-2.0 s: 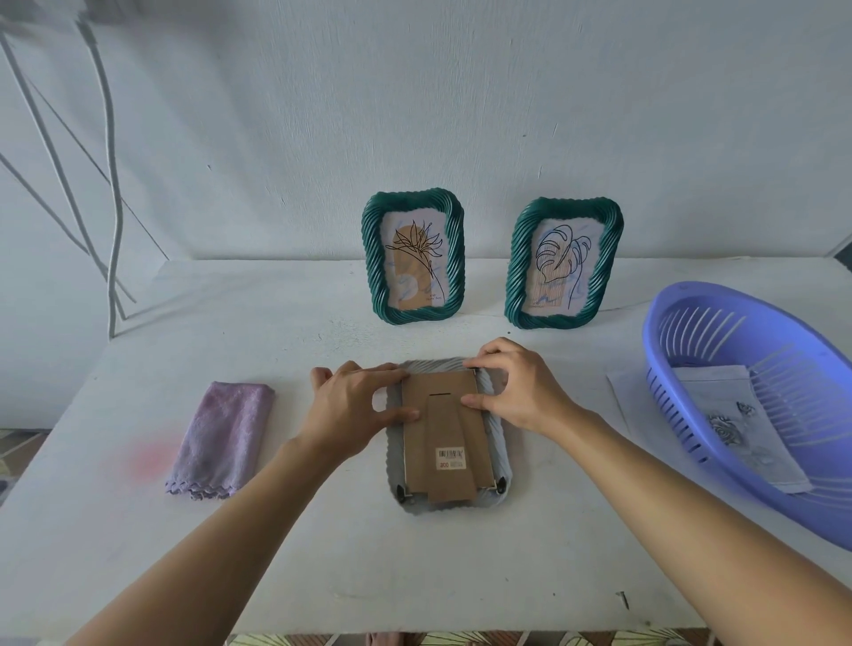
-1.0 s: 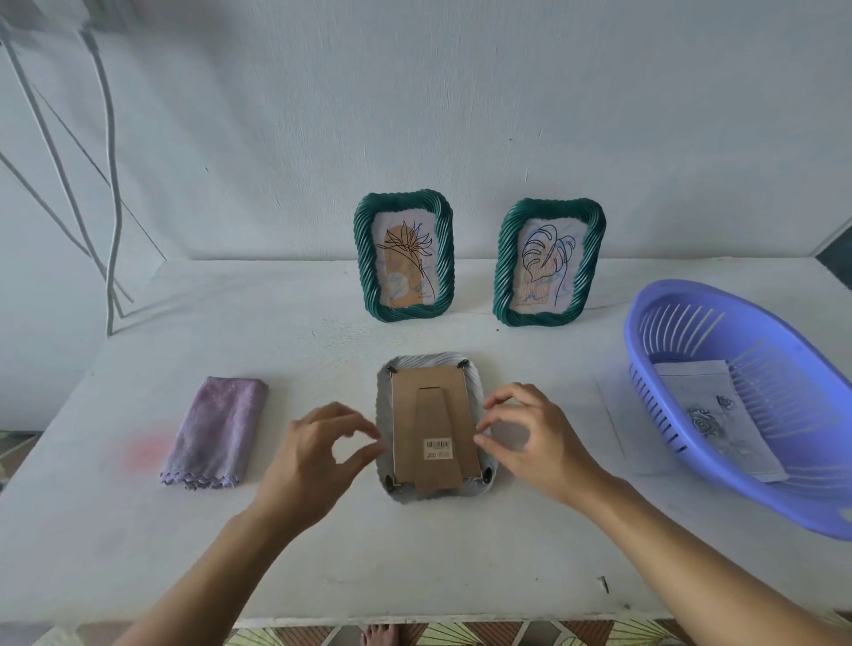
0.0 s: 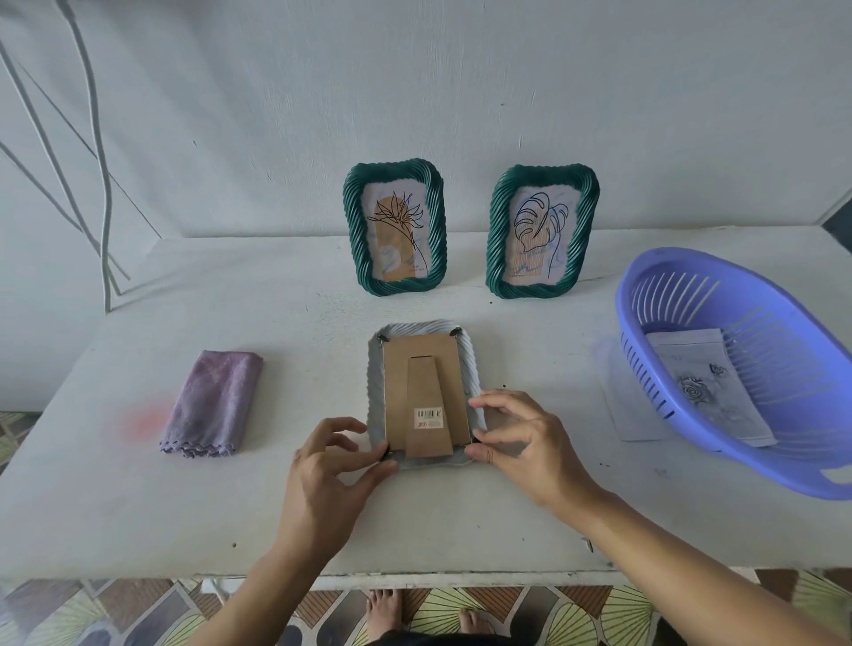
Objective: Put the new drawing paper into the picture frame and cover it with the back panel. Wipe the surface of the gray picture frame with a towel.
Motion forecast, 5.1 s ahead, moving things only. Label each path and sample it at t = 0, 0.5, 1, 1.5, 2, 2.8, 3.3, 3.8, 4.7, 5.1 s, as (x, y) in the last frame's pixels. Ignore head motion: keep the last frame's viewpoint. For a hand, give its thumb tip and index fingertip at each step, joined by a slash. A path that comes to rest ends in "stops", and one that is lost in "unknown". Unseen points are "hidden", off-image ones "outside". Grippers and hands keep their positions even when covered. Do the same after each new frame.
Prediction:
gray picture frame: (425, 394) (424, 397) (425, 394) (422, 394) (427, 395) (427, 377) (412, 373) (343, 386) (388, 394) (387, 396)
left hand: (396, 466)/(391, 450) (392, 461)/(388, 439) (394, 460)/(400, 438) (396, 454)/(400, 432) (409, 386)/(409, 376) (453, 383)/(432, 348) (439, 365)/(424, 323) (296, 362)/(311, 342) (275, 369)/(269, 358) (217, 389)/(189, 371)
right hand: (468, 446)/(468, 435) (469, 447)/(470, 434) (468, 445)/(467, 440) (463, 441)/(469, 442) (461, 368)/(469, 368) (465, 329)/(458, 326) (431, 306)/(425, 294) (394, 369)/(391, 343) (421, 374)/(421, 345) (422, 375)/(420, 345)

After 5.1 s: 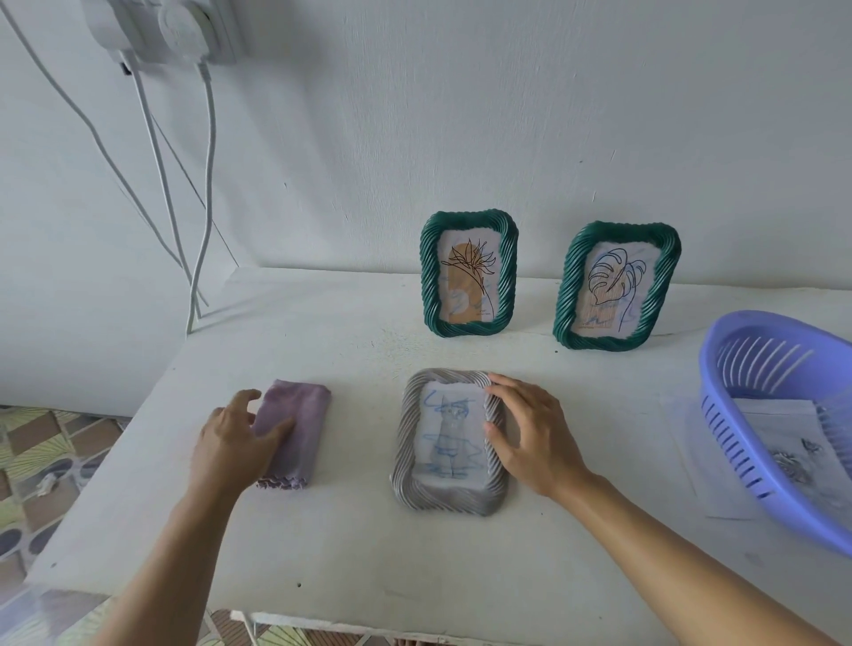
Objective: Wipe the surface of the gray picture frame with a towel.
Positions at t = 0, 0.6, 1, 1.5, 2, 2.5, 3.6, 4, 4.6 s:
purple towel: (292, 433) (306, 429) (436, 415) (533, 379) (452, 396) (437, 393) (471, 417) (430, 396) (484, 421)
left hand: (288, 419)/(262, 398) (308, 414)/(287, 393) (410, 388)/(408, 378) (409, 465)/(411, 412) (421, 484)/(422, 409) (422, 490)/(416, 394) stops
right hand: (489, 423)/(486, 391) (486, 403)/(484, 384) (448, 397)/(446, 381) (537, 380)/(543, 378) (473, 416)/(457, 399) (450, 412)/(440, 393) (485, 435)/(474, 419) (437, 409)/(431, 404) (490, 431)/(487, 427)

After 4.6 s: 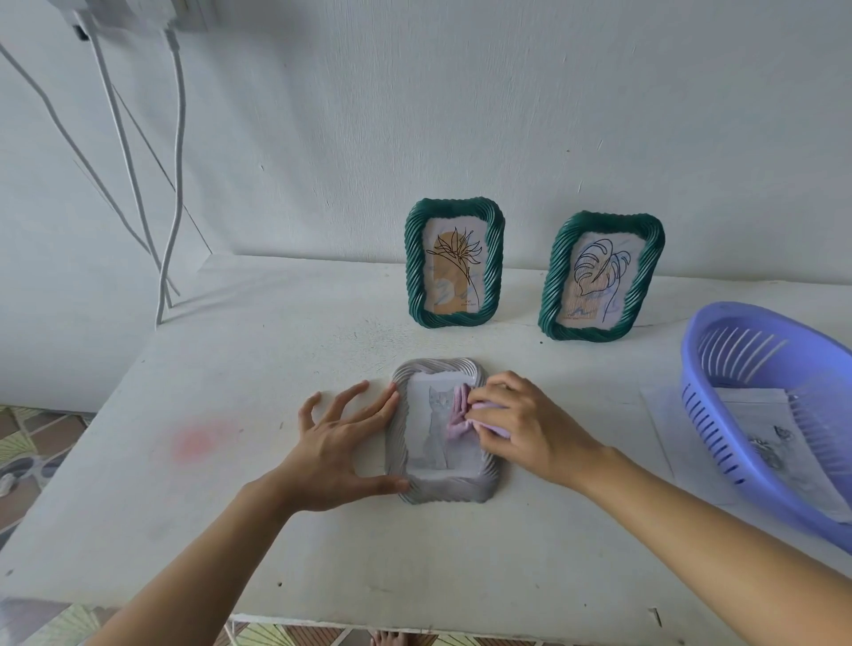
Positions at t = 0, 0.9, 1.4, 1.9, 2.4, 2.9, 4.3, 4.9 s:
purple towel: (470, 413) (471, 456) (444, 380) (425, 459) (458, 383) (467, 352) (245, 413) (249, 415)
left hand: (408, 482)/(400, 388) (408, 482)/(400, 388) (409, 481)/(401, 388) (409, 483)/(398, 387) (410, 483)/(400, 386) (413, 474)/(400, 385) (235, 398)/(227, 369) (230, 398)/(241, 380)
right hand: (477, 422)/(473, 419) (478, 455)/(484, 466) (452, 386)/(448, 381) (431, 465)/(424, 460) (467, 390)/(464, 387) (484, 326)/(475, 343) (461, 403)/(466, 383) (473, 398)/(471, 380)

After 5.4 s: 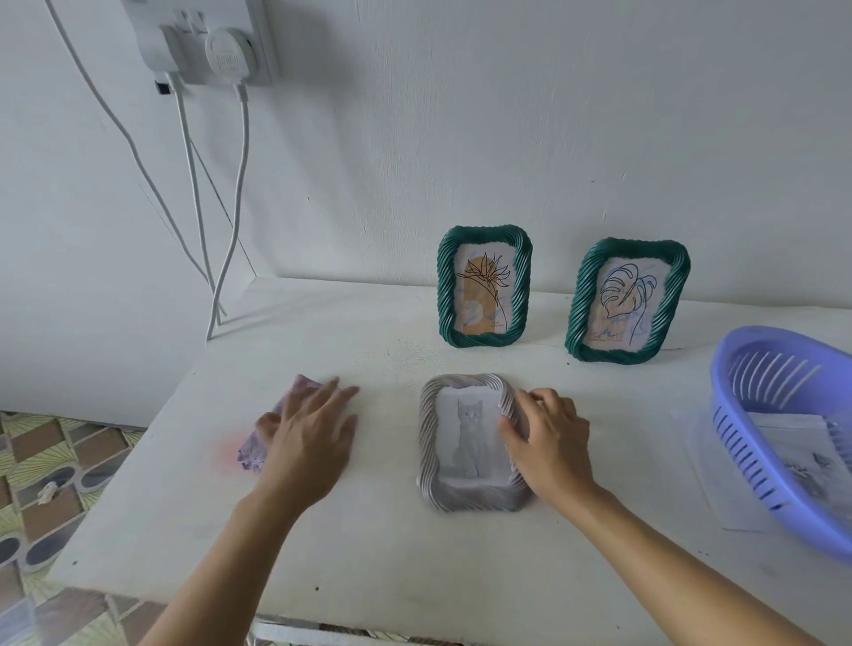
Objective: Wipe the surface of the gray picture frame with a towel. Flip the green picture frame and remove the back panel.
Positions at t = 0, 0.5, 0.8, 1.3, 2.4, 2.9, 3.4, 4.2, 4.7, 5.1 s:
gray picture frame: (474, 441) (472, 444) (472, 443) (461, 415) (356, 268) (359, 286) stops
left hand: (353, 413)/(360, 393) (439, 422)/(418, 399) (436, 427)/(424, 393) (425, 397)/(425, 388) (316, 260)/(316, 228) (320, 283)/(317, 252) (323, 293)/(323, 256) (423, 278)/(426, 257) (449, 284)/(444, 247) (444, 283)/(443, 244)
right hand: (506, 415)/(514, 407) (502, 410)/(514, 397) (503, 411)/(515, 396) (503, 389)/(506, 366) (393, 246)/(385, 212) (392, 272)/(383, 234) (394, 287)/(386, 255) (527, 278)/(526, 267) (526, 276)/(536, 250) (524, 284)/(534, 248)

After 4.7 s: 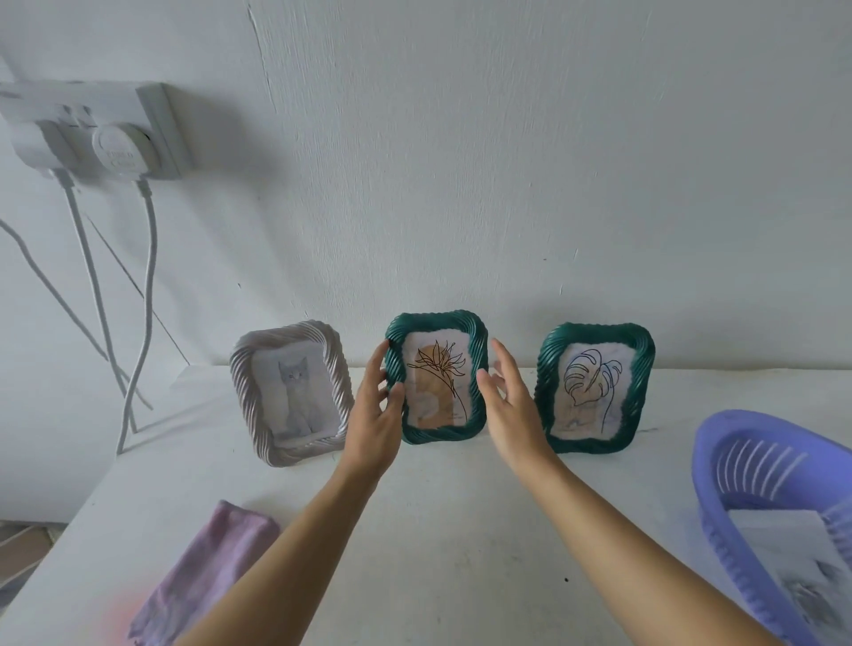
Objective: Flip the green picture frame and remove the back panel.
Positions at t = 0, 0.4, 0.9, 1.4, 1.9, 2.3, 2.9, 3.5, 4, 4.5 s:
green picture frame with flower drawing: (437, 377) (438, 379) (439, 409) (450, 563) (463, 597) (457, 587) (490, 568) (456, 568) (440, 569) (439, 575)
left hand: (395, 381)/(388, 340) (391, 379)/(387, 335) (384, 403)/(378, 360) (378, 543)/(381, 496) (395, 585)/(394, 540) (402, 568)/(394, 521) (441, 573)/(442, 534) (406, 505)/(423, 481) (388, 531)/(401, 492) (379, 575)/(386, 534)
right hand: (480, 370)/(490, 336) (480, 375)/(488, 334) (488, 398)/(495, 360) (502, 528)/(501, 494) (506, 564)/(508, 531) (497, 558)/(506, 522) (500, 509)/(506, 480) (435, 507)/(438, 520) (455, 519)/(441, 496) (455, 578)/(449, 539)

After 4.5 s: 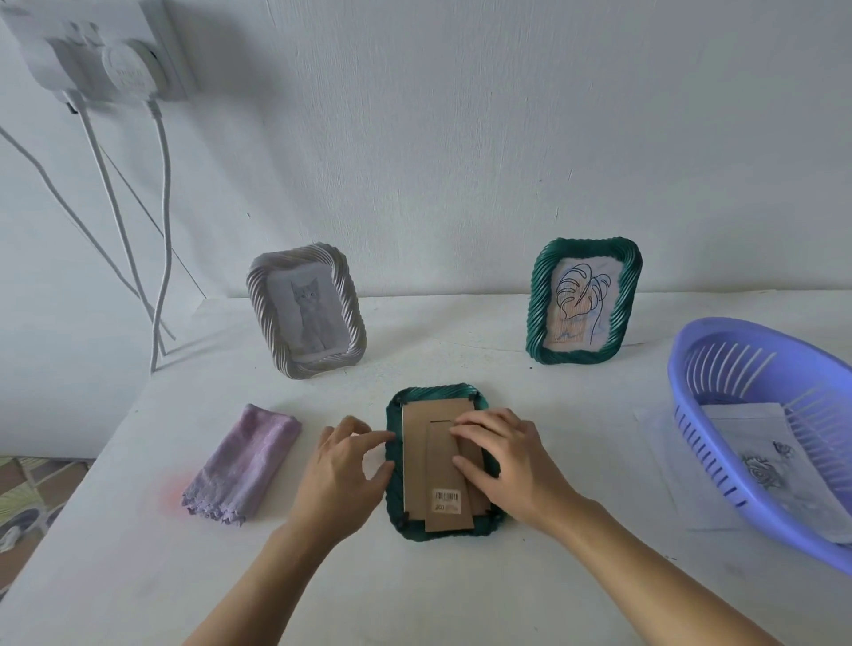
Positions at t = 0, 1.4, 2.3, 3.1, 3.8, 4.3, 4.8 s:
left hand: (390, 457)/(395, 426) (409, 432)/(407, 400) (407, 429)/(404, 397) (406, 506)/(396, 455) (394, 502)/(396, 457) (385, 499)/(396, 456) (258, 447)/(270, 435)
right hand: (455, 455)/(450, 429) (468, 428)/(472, 403) (471, 425)/(476, 390) (487, 501)/(488, 462) (506, 486)/(489, 466) (499, 473)/(488, 468) (459, 437)/(466, 429)

